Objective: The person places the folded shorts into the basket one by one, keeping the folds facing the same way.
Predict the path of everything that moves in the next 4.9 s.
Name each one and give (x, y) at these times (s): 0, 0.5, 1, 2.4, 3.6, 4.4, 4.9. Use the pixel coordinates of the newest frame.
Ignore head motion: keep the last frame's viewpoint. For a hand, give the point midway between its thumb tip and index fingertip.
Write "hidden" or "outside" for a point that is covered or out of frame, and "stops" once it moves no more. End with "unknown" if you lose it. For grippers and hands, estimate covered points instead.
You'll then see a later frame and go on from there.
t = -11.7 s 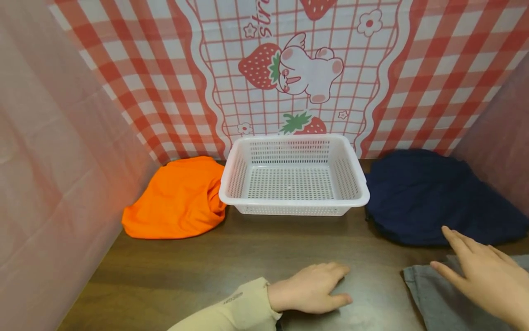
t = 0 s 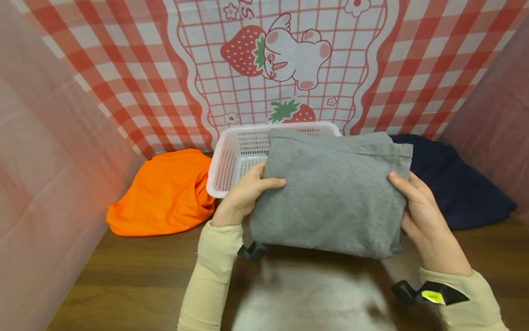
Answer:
gray folded shorts: (329, 192) (322, 189) (315, 179) (293, 147) (283, 155) (282, 160) (282, 162)
left hand: (292, 172) (285, 170) (281, 166) (264, 133) (255, 145) (258, 154) (252, 163)
right hand: (391, 170) (377, 169) (366, 158) (337, 121) (320, 136) (322, 147) (322, 152)

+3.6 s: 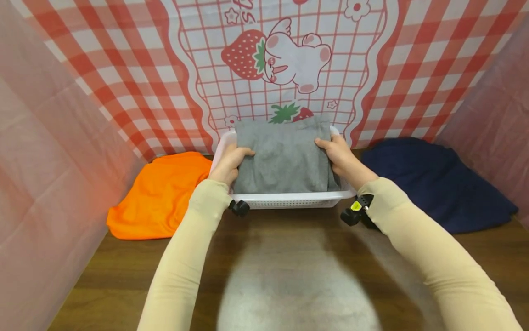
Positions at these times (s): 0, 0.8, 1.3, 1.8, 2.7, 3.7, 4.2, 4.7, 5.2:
left hand: (256, 147) (258, 157) (252, 165) (250, 168) (266, 179) (277, 184) (286, 177) (299, 176) (313, 188)
right hand: (320, 139) (322, 150) (323, 155) (325, 159) (302, 170) (312, 181) (315, 174) (323, 173) (338, 180)

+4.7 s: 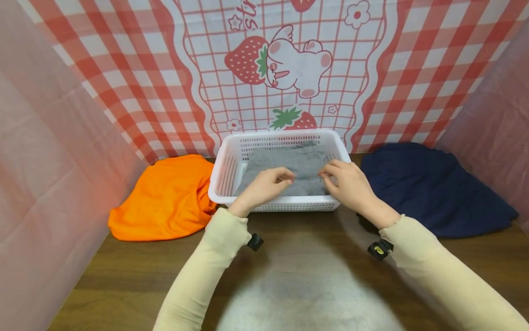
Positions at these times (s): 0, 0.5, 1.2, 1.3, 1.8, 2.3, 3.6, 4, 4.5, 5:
left hand: (299, 179) (313, 191) (339, 207) (343, 211) (359, 231) (366, 229) (375, 230) (381, 226) (384, 220) (388, 223)
right hand: (324, 176) (339, 183) (364, 188) (368, 189) (389, 189) (406, 186) (453, 187) (462, 190) (465, 194) (468, 197)

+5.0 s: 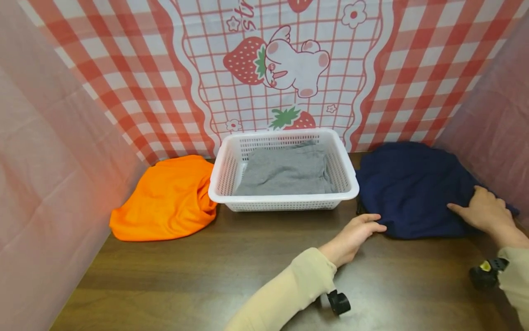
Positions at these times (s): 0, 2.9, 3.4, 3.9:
navy blue folded shorts: (419, 190) (421, 212) (423, 215) (421, 217)
left hand: (387, 221) (371, 218) (380, 223) (380, 221)

